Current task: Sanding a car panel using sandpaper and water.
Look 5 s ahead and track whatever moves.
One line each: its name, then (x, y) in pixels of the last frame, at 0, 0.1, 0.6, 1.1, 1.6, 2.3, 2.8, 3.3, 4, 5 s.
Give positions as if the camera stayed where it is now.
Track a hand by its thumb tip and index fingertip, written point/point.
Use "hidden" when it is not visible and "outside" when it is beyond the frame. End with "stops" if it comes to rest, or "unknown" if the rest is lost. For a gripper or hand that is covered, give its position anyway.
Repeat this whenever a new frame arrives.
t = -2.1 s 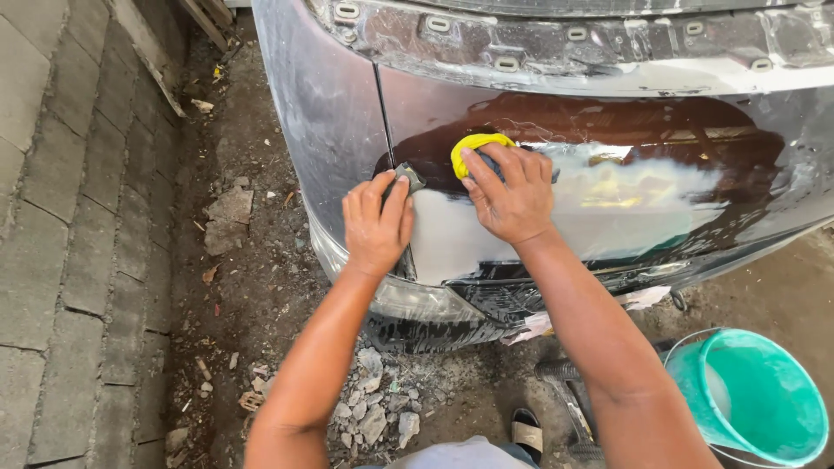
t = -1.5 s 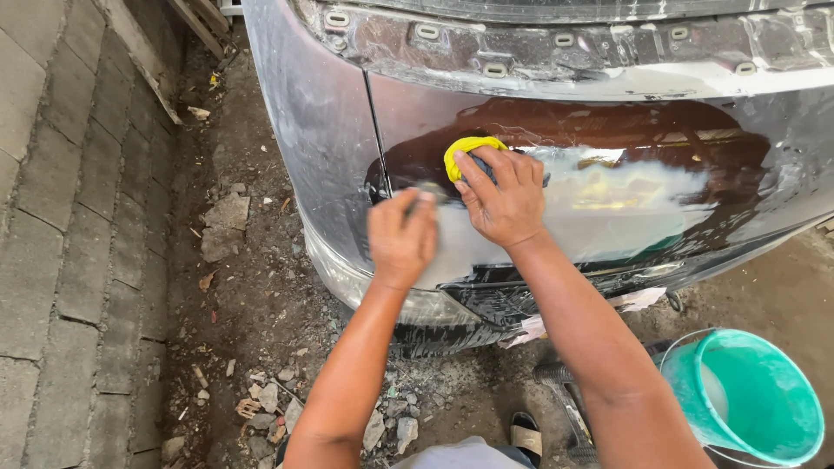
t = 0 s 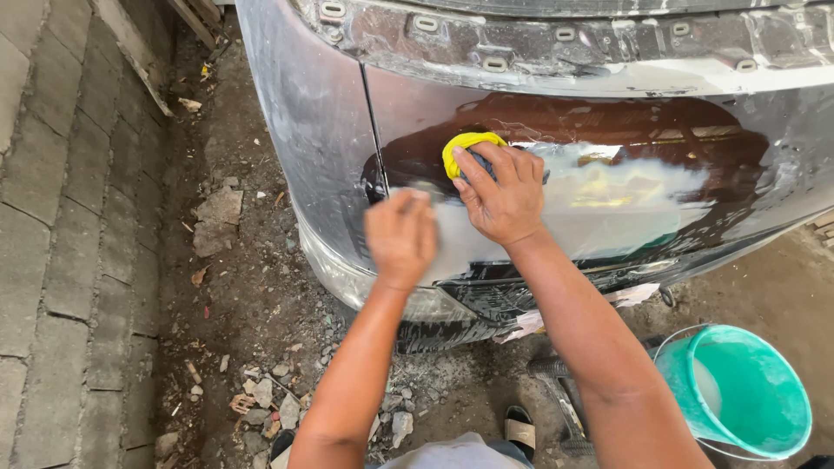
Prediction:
yellow and dark blue sponge: (474, 158) (475, 156) (472, 157) (472, 152) (473, 154) (476, 158) (478, 164) (473, 181) stops
small gray sandpaper piece: (420, 197) (389, 194) (456, 228) (453, 264) (449, 273) (456, 234) (461, 235) (457, 252) (465, 241) (431, 237)
left hand: (429, 210)/(425, 194) (406, 211)/(399, 197) (439, 250)/(452, 230) (437, 274)/(452, 258) (434, 287)/(451, 270) (439, 255)/(453, 235) (441, 257)/(456, 237) (437, 270)/(453, 251) (444, 260)/(460, 243) (414, 259)/(428, 244)
right hand: (457, 179)/(458, 150) (457, 179)/(458, 150) (467, 177)/(461, 150) (465, 177)/(457, 148) (465, 173)/(461, 147) (466, 177)/(462, 151) (465, 181)/(463, 156) (455, 193)/(469, 181) stops

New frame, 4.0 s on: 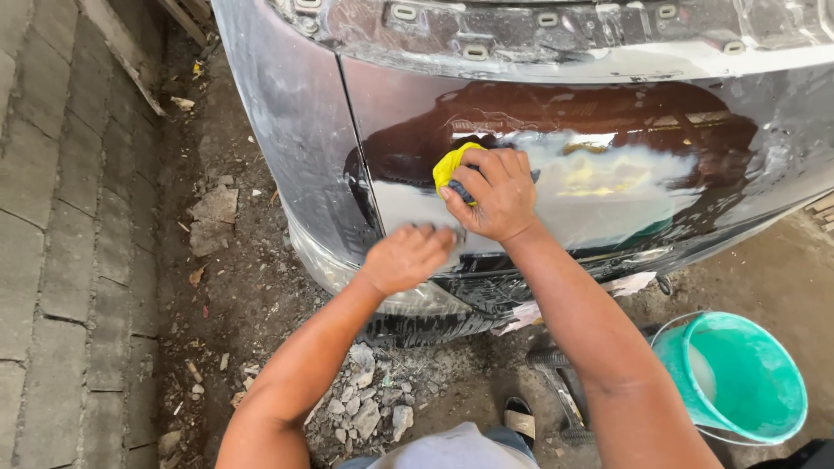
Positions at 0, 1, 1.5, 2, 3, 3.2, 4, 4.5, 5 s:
small gray sandpaper piece: (455, 237) (421, 234) (418, 242) (409, 246) (419, 272) (416, 230) (428, 262) (440, 253) (449, 244)
left hand: (434, 257)/(450, 239) (403, 256)/(417, 241) (395, 256)/(409, 241) (397, 262)/(405, 245) (401, 286)/(412, 276) (401, 258)/(412, 240) (409, 275)/(424, 260) (419, 267)/(433, 251) (429, 262)/(443, 244)

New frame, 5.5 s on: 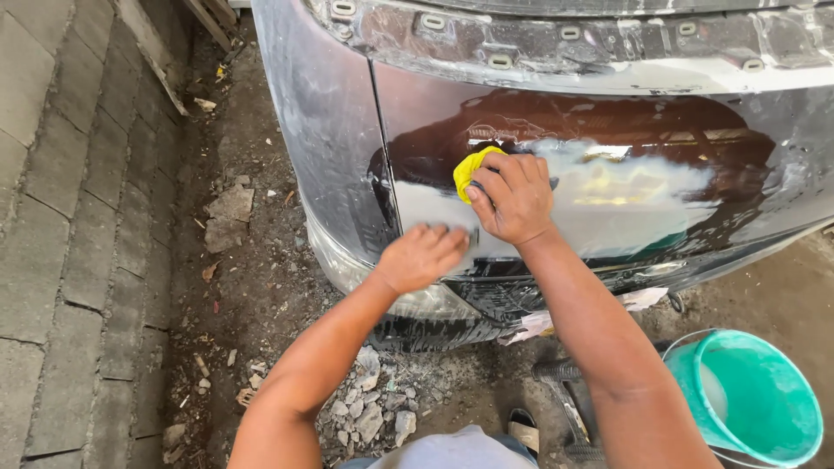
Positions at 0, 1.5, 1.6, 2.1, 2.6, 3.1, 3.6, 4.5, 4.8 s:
yellow and dark blue sponge: (480, 176) (429, 165) (415, 167) (418, 187) (422, 271) (491, 145) stops
small gray sandpaper piece: (468, 238) (446, 245) (443, 247) (433, 257) (376, 283) (440, 209) (439, 233) (437, 199) (465, 226)
left hand: (447, 260)/(462, 242) (431, 267)/(441, 247) (429, 269)/(437, 249) (429, 273)/(429, 258) (384, 289)/(370, 276) (426, 237)/(440, 218) (420, 253)/(436, 236) (421, 227)/(436, 206) (443, 254)/(460, 238)
right hand: (469, 185)/(475, 173) (414, 188)/(418, 155) (406, 193)/(405, 167) (422, 212)/(408, 195) (431, 285)/(416, 277) (471, 165)/(478, 137) stops

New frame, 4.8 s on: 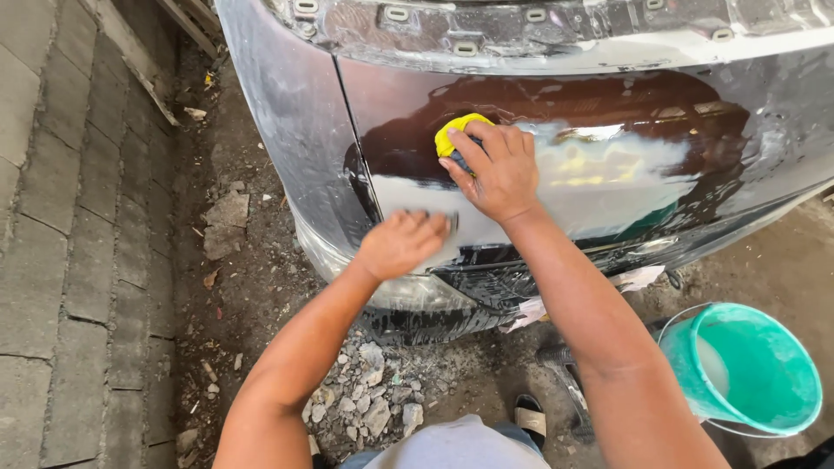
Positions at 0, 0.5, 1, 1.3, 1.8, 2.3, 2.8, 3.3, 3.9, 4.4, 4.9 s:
small gray sandpaper piece: (448, 221) (458, 201) (466, 215) (470, 230) (452, 209) (435, 186) (371, 195) (391, 194) (479, 221) (481, 220) (490, 224)
left hand: (429, 251)/(445, 234) (438, 234)/(454, 211) (447, 245)/(461, 223) (450, 256)/(468, 235) (434, 245)/(448, 225) (421, 224)/(435, 201) (391, 216)/(385, 200) (413, 213)/(403, 199) (474, 234)/(478, 219) (478, 225)/(479, 215) (489, 234)/(492, 222)

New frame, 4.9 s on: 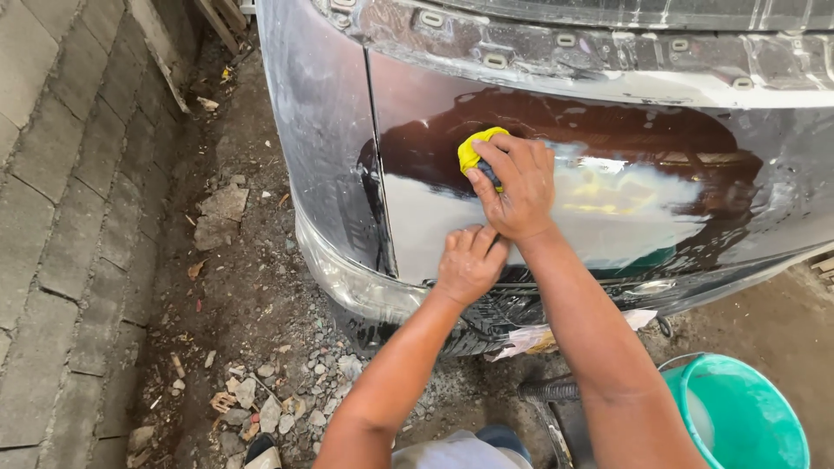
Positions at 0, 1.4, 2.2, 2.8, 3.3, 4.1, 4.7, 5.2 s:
yellow and dark blue sponge: (485, 156) (393, 182) (510, 177) (507, 179) (508, 178) (505, 182) (498, 192) (497, 192)
small gray sandpaper piece: (498, 237) (380, 266) (449, 215) (393, 200) (398, 206) (418, 215) (416, 212) (449, 214)
left hand: (495, 248)/(501, 235) (392, 267)/(373, 255) (439, 227)/(431, 211) (417, 220)/(410, 204) (415, 216)/(401, 203) (429, 231)/(420, 217) (431, 230)/(421, 216) (455, 233)/(449, 220)
right hand: (469, 170)/(477, 144) (395, 213)/(388, 199) (485, 184)/(503, 166) (485, 183)/(503, 167) (486, 183)/(503, 167) (485, 187)/(501, 169) (480, 197)/(499, 188) (488, 199)/(498, 185)

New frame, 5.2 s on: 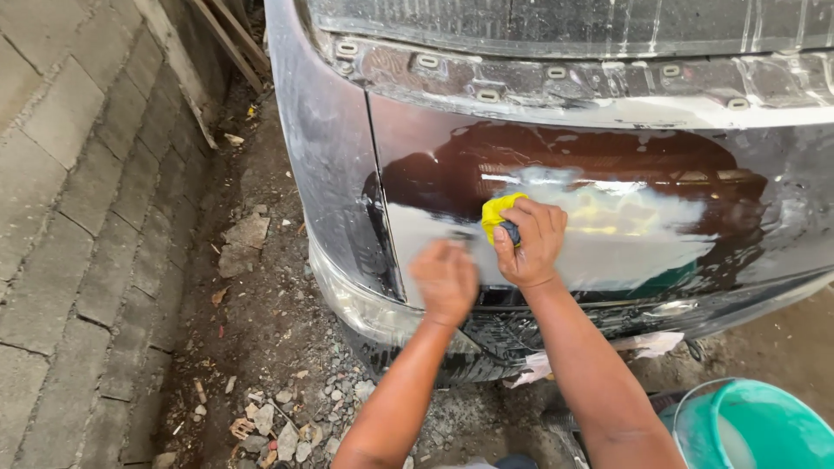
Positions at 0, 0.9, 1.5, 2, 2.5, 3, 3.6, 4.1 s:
yellow and dark blue sponge: (504, 219) (503, 218) (504, 216) (516, 229) (502, 259) stops
small gray sandpaper piece: (459, 240) (430, 223) (484, 250) (461, 231) (432, 217) (388, 215) (418, 209) (403, 211)
left hand: (466, 259)/(459, 246) (448, 242)/(438, 228) (480, 260)/(477, 246) (458, 247)/(449, 231) (439, 233)/(433, 215) (412, 229)/(403, 210) (437, 229)/(426, 209) (411, 224)/(396, 205)
right hand: (495, 225)/(505, 211) (495, 223)/(503, 208) (497, 222)/(505, 207) (500, 229)/(515, 222) (489, 263)/(502, 254) stops

